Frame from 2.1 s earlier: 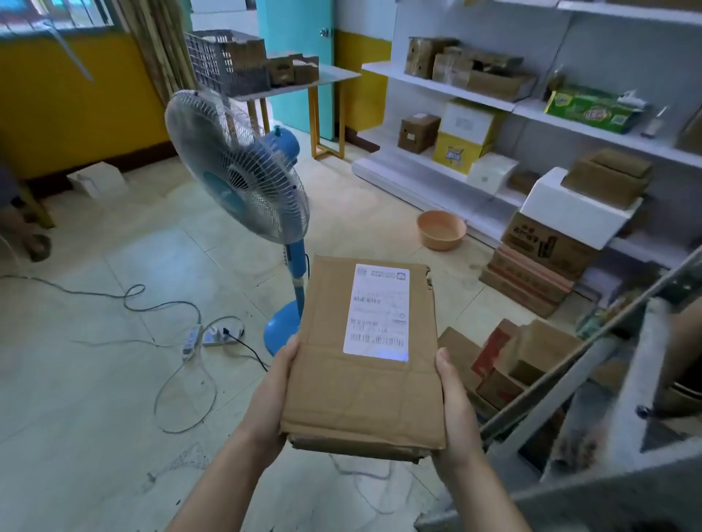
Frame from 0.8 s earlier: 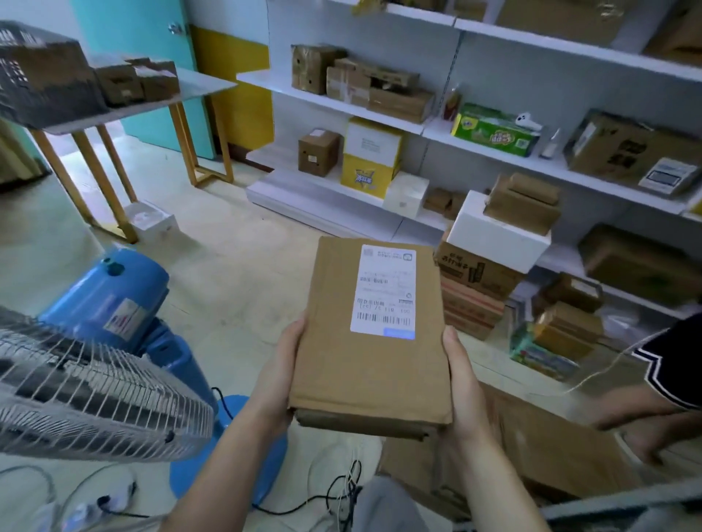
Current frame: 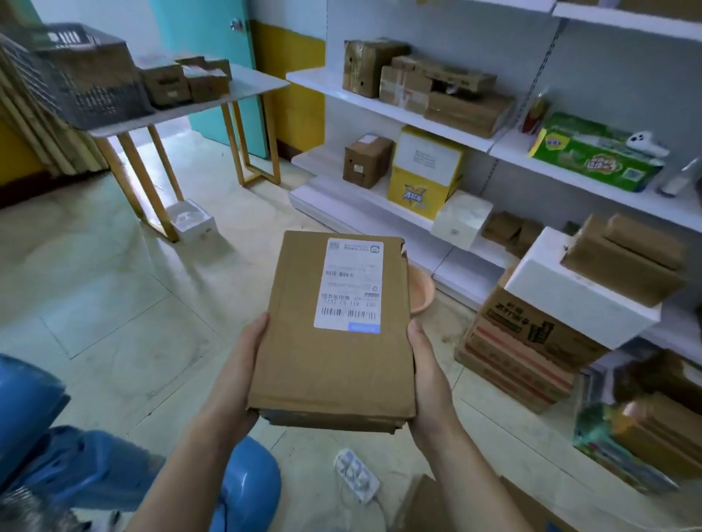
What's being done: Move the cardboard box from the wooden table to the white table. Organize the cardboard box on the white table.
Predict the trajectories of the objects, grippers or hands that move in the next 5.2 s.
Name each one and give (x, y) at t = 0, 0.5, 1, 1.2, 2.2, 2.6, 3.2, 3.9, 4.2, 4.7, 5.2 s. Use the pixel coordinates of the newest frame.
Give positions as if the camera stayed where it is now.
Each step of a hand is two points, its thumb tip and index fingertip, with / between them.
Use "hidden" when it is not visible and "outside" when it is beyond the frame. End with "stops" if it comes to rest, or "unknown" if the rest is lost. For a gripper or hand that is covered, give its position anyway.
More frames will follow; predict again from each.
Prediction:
brown cardboard box with white and blue shipping label: (336, 329) (324, 251) (294, 159) (292, 146) (277, 82) (239, 61) (212, 42) (177, 26) (157, 24) (150, 36) (149, 32)
left hand: (266, 315)/(300, 322) (267, 241)/(295, 248) (250, 150)/(273, 157) (252, 139)/(272, 145) (249, 74)/(260, 82) (215, 49)/(223, 61) (190, 34)/(198, 40) (155, 21)/(161, 27) (134, 17)/(137, 22) (138, 28)/(127, 33) (145, 25)/(126, 31)
right hand: (410, 321)/(373, 317) (383, 241)/(355, 241) (335, 149)/(317, 151) (330, 132)/(313, 139) (300, 69)/(288, 81) (259, 51)/(249, 63) (229, 31)/(219, 40) (190, 16)/(182, 18) (170, 13)/(162, 15) (162, 25)/(158, 36) (158, 28)/(157, 34)

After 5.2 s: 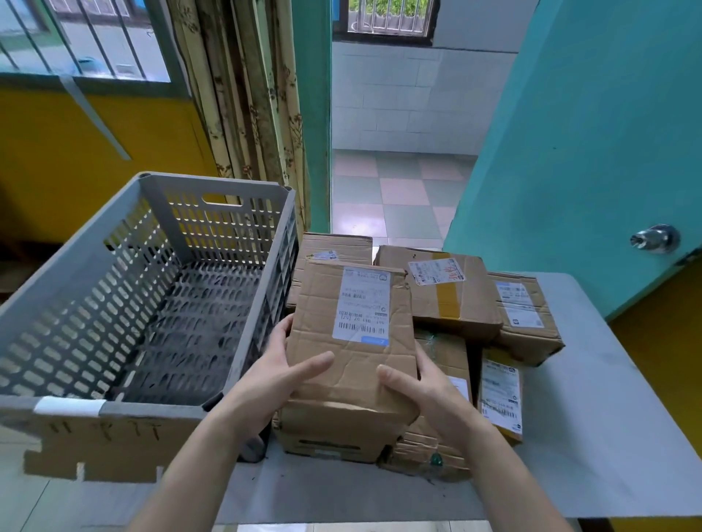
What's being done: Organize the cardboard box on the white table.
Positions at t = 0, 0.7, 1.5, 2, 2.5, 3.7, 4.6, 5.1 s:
brown cardboard box with white and blue shipping label: (351, 349) (353, 351) (355, 356) (353, 349) (357, 337) (355, 316) (356, 315) (368, 276)
left hand: (338, 355)/(302, 309) (326, 322)/(321, 318) (332, 270)/(304, 297) (330, 248)/(317, 290) (330, 234)/(320, 277) (333, 259)/(305, 255) (322, 221)/(307, 268) (325, 227)/(321, 232)
right hand: (377, 369)/(383, 334) (379, 336)/(384, 330) (389, 283)/(399, 323) (392, 262)/(403, 305) (392, 243)/(404, 291) (382, 281)/(394, 296) (390, 233)/(405, 276) (409, 227)/(416, 244)

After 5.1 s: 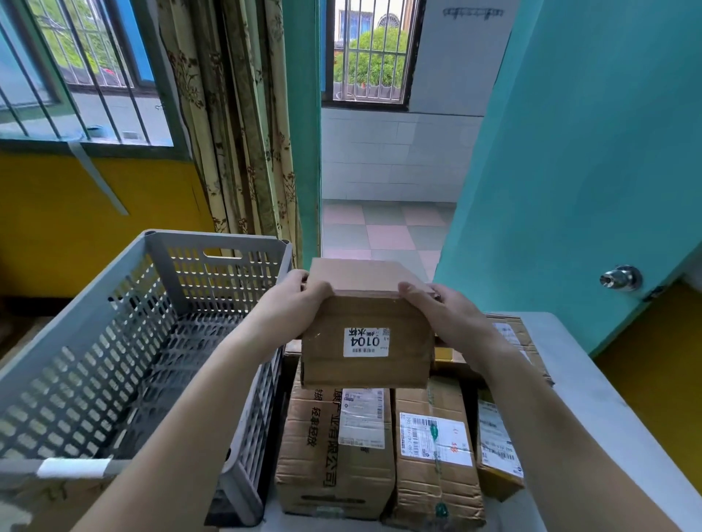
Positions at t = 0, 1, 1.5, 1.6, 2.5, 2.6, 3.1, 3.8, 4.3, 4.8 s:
brown cardboard box with white and blue shipping label: (366, 324) (355, 384) (356, 384) (356, 384) (359, 381) (358, 379) (361, 368) (361, 340) (357, 346) (359, 345)
left hand: (326, 280)/(322, 284) (348, 396)/(309, 352) (343, 351)/(308, 358) (341, 333)/(305, 351) (328, 297)/(306, 328) (329, 292)/(310, 327) (328, 281)/(313, 317) (341, 305)/(320, 294) (340, 298)/(311, 295) (335, 269)/(313, 299)
right hand: (402, 278)/(408, 292) (370, 402)/(390, 367) (379, 350)/(390, 361) (383, 335)/(394, 360) (389, 294)/(403, 328) (386, 293)/(404, 328) (387, 285)/(403, 318) (386, 316)/(396, 324) (378, 317)/(394, 337) (387, 286)/(403, 316)

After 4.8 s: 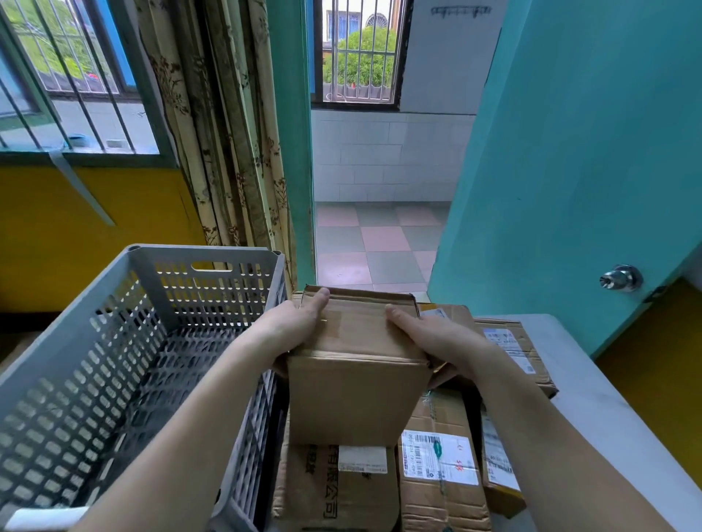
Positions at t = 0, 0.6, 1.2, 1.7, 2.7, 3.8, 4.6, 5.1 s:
brown cardboard box with white and blue shipping label: (356, 364) (359, 366) (356, 356) (352, 370) (367, 372) (368, 372) (375, 372) (382, 383)
left hand: (328, 285)/(307, 315) (327, 275)/(314, 319) (327, 330)/(310, 321) (324, 356)/(297, 352) (362, 359)/(340, 352) (342, 296)/(341, 310) (338, 290)/(344, 299) (331, 310)/(334, 310)
right hand: (384, 301)/(402, 330) (397, 285)/(408, 323) (386, 336)/(398, 316) (390, 374)/(391, 367) (389, 364)/(396, 341) (383, 304)/(392, 337) (380, 284)/(386, 297) (385, 290)/(384, 305)

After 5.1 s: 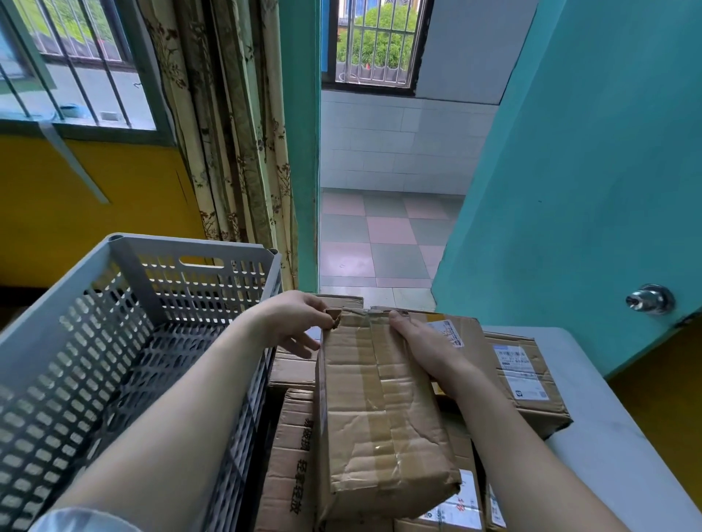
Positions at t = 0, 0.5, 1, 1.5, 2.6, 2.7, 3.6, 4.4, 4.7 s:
brown cardboard box with white and blue shipping label: (382, 414) (379, 414) (374, 412) (363, 400) (359, 411) (357, 400) (368, 405) (366, 396) (367, 391)
left hand: (329, 327)/(332, 325) (329, 325)/(331, 324) (360, 325)/(331, 326) (337, 330)/(326, 338) (329, 367)/(312, 351) (324, 365)/(297, 336) (369, 411)/(334, 376) (345, 323)/(326, 367) (347, 319)/(321, 304)
right hand: (392, 307)/(389, 321) (390, 307)/(386, 321) (403, 319)/(389, 335) (401, 347)/(384, 386) (421, 383)/(396, 417) (417, 368)/(399, 408) (382, 414)/(392, 378) (385, 336)/(398, 378) (383, 318)/(391, 315)

